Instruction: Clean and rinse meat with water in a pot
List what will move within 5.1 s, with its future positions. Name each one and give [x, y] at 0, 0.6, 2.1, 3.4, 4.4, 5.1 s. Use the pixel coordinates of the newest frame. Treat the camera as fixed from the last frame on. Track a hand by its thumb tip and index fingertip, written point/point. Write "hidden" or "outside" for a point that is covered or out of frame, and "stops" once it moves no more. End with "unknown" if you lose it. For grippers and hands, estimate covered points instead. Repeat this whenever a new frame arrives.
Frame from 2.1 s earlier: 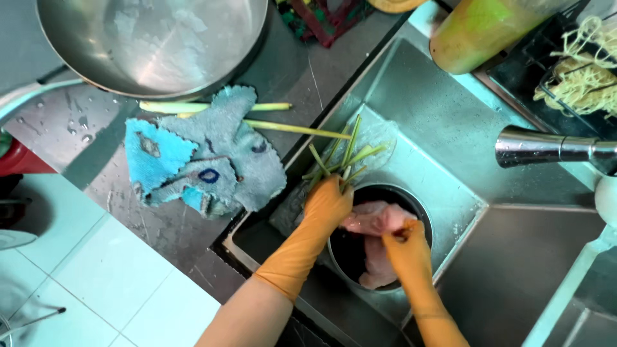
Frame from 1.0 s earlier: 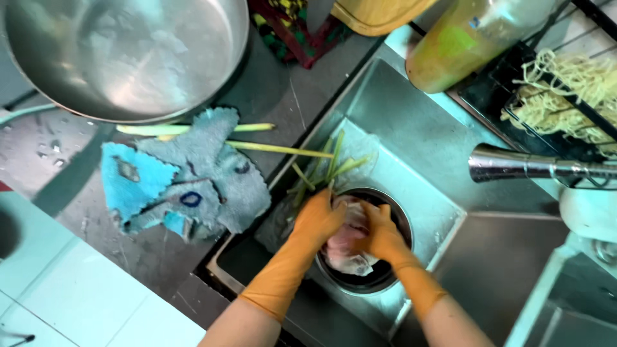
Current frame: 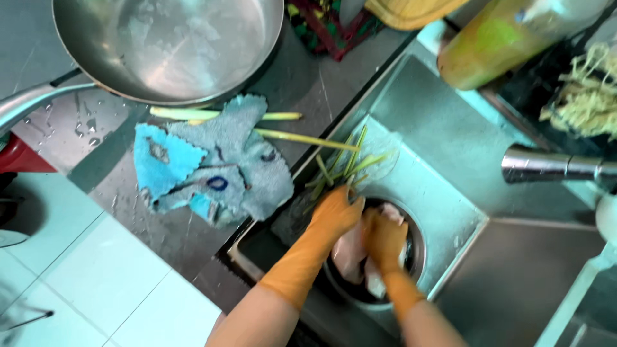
large raw meat piece with pale skin: [355, 249] [364, 240] [446, 289] [512, 313] [436, 262] [378, 229]
round steel pot: [374, 251] [377, 243] [389, 236] stops
left hand: [361, 197]/[352, 196] [362, 200]/[352, 198] [459, 259]/[462, 245] [465, 289]/[481, 279] [419, 258]/[418, 253] [373, 208]/[364, 192]
right hand: [373, 223]/[372, 222] [356, 231]/[372, 208] [457, 288]/[472, 253] [537, 308]/[509, 261] [474, 286]/[493, 273] [411, 226]/[412, 221]

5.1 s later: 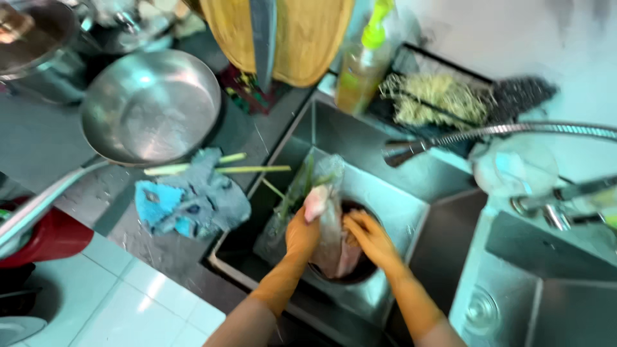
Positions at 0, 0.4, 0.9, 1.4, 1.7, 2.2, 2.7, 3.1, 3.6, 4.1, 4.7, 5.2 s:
large raw meat piece with pale skin: [328, 231] [313, 223] [326, 231] [320, 220] [318, 216] [321, 216] [333, 224] [347, 228] [366, 217] [348, 236] [351, 225] [354, 221]
round steel pot: [342, 243] [342, 243] [342, 243] [342, 243] [342, 243] [342, 243] [341, 237] [350, 246] [350, 238] [341, 230] stops
left hand: [317, 215]/[312, 206] [309, 232]/[308, 222] [292, 245]/[300, 260] [315, 235]/[309, 234] [317, 253]/[308, 240] [306, 243]/[307, 234] [315, 248]/[317, 241] [320, 247]/[319, 243] [319, 238]/[318, 244] [320, 241]/[318, 245] [329, 245]/[322, 249] [327, 241]/[319, 249]
right hand: [350, 223]/[353, 220] [334, 238]/[343, 220] [332, 235]/[346, 223] [353, 243]/[355, 219] [335, 225]/[342, 205] [331, 236]/[337, 212] [348, 269]/[340, 243] [338, 245]/[349, 235] [330, 244]/[332, 232] [350, 222]/[353, 204] [346, 218]/[354, 219] [336, 227]/[348, 213]

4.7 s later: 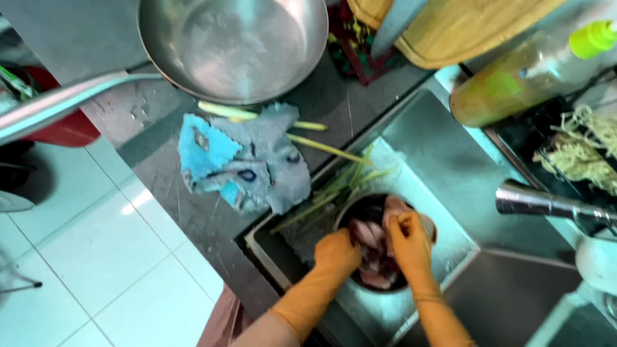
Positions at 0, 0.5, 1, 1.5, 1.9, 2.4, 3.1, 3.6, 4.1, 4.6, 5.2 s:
large raw meat piece with pale skin: [390, 231] [392, 226] [388, 226] [370, 259] [354, 236] [372, 245] [385, 246] [370, 236] [376, 230] [372, 226] [370, 273]
round steel pot: [382, 242] [379, 239] [383, 243] [371, 260] [368, 254] [384, 243] [382, 239] [376, 237] [378, 231] [382, 235] [373, 262]
left hand: [359, 243]/[347, 243] [359, 239]/[345, 242] [356, 260]/[351, 254] [349, 241]/[342, 233] [345, 240]/[336, 234] [355, 248]/[348, 245] [352, 241]/[349, 239] [348, 241]/[344, 242] [349, 240]/[346, 243] [356, 225]/[346, 223] [358, 231]/[350, 223]
right hand: [388, 222]/[396, 226] [370, 224]/[386, 214] [375, 230]/[397, 220] [387, 281]/[382, 265] [346, 223]/[365, 212] [372, 276]/[383, 246] [391, 232]/[408, 225] [371, 217]/[384, 214] [372, 284]/[371, 253] [364, 227]/[388, 198] [429, 257]/[430, 257]

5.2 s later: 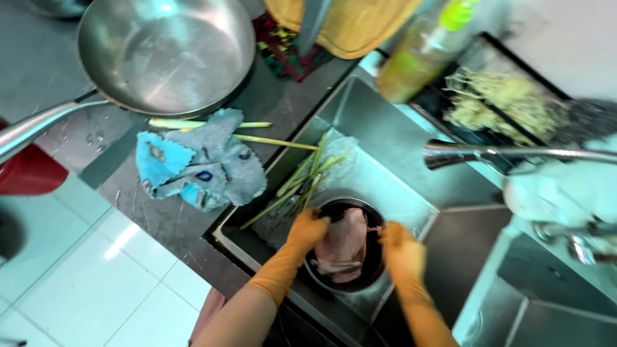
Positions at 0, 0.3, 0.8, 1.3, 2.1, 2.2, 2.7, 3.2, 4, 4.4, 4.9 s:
large raw meat piece with pale skin: [343, 243] [343, 243] [343, 243] [343, 243] [343, 243] [343, 243] [343, 243] [353, 239] [367, 227] [373, 241] [381, 232]
round steel pot: [346, 245] [352, 254] stops
chrome flexible faucet sprayer: [447, 154] [447, 154] [449, 157] [431, 219] [417, 224] [415, 220] [433, 227] [451, 269] [443, 261] stops
left hand: [326, 218]/[320, 214] [337, 214]/[335, 212] [440, 165]/[452, 133] [444, 229]/[446, 208] [381, 212]/[380, 225] [362, 208]/[361, 217] [338, 214]/[334, 213] [356, 268]/[361, 233] [379, 247]/[351, 238] [352, 241]/[344, 249] [360, 231]/[354, 241]
right hand: [392, 229]/[394, 230] [603, 265]/outside [585, 236]/[581, 228] [609, 199]/[595, 205] [443, 234]/[444, 231] [415, 223]/[410, 216] [440, 225]/[426, 208] [443, 265]/[444, 251] [380, 253]/[374, 263] [375, 260]/[381, 270] [376, 251]/[382, 254]

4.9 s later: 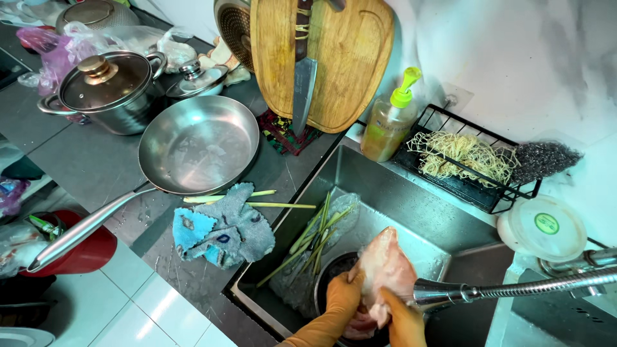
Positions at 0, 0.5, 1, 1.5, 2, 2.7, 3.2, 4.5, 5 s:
large raw meat piece with pale skin: [386, 273] [381, 277] [371, 284] [379, 296] [378, 308] [311, 271] [311, 273] [314, 277] [313, 279]
smaller raw meat piece: [361, 326] [361, 326] [361, 326] [361, 326] [361, 326] [355, 285] [350, 286] [354, 279] [359, 265]
left hand: [362, 272]/[360, 284] [356, 275]/[354, 288] [398, 298]/[369, 275] [375, 263]/[373, 273] [383, 264]/[375, 270] [306, 250]/[301, 253] [303, 249]/[303, 258] [307, 255]/[307, 259] [309, 253]/[305, 262]
right hand: [382, 292]/[389, 295] [383, 285]/[381, 306] [380, 322]/[382, 315] [376, 287]/[374, 291] [375, 282]/[386, 296] [365, 293]/[359, 275] [360, 283]/[364, 275] [389, 292]/[384, 296] [346, 291]/[348, 270]

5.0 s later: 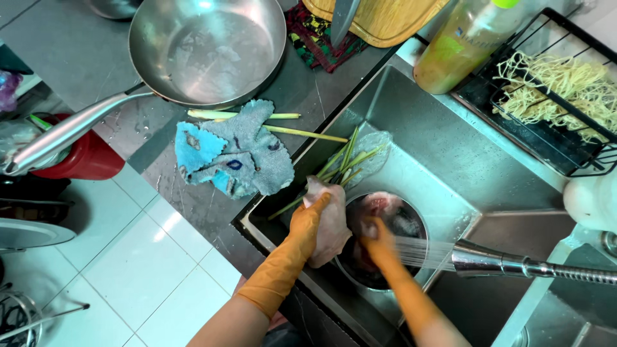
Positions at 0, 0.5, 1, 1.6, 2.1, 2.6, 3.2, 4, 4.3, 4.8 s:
large raw meat piece with pale skin: [328, 222] [331, 219] [343, 209] [372, 227] [377, 247] [402, 249] [411, 258] [410, 258] [411, 252] [414, 250]
smaller raw meat piece: [378, 214] [394, 226] [390, 246] [379, 256] hidden hidden [368, 225] stops
left hand: [326, 195]/[320, 203] [325, 196]/[322, 201] [334, 199]/[336, 205] [371, 235]/[373, 228] [369, 228]/[374, 234] [408, 245]/[393, 227] [419, 247]/[415, 231] [391, 244]/[392, 236] [397, 240]/[396, 228] [390, 245]/[400, 231]
right hand: [360, 238]/[365, 217] [367, 248]/[382, 230] [382, 251]/[392, 246] [377, 272]/[369, 243] [416, 265]/[415, 255] [411, 251]/[414, 235] [432, 251]/[417, 259] [443, 253]/[438, 248] [442, 246]/[442, 232] [446, 246]/[448, 237]

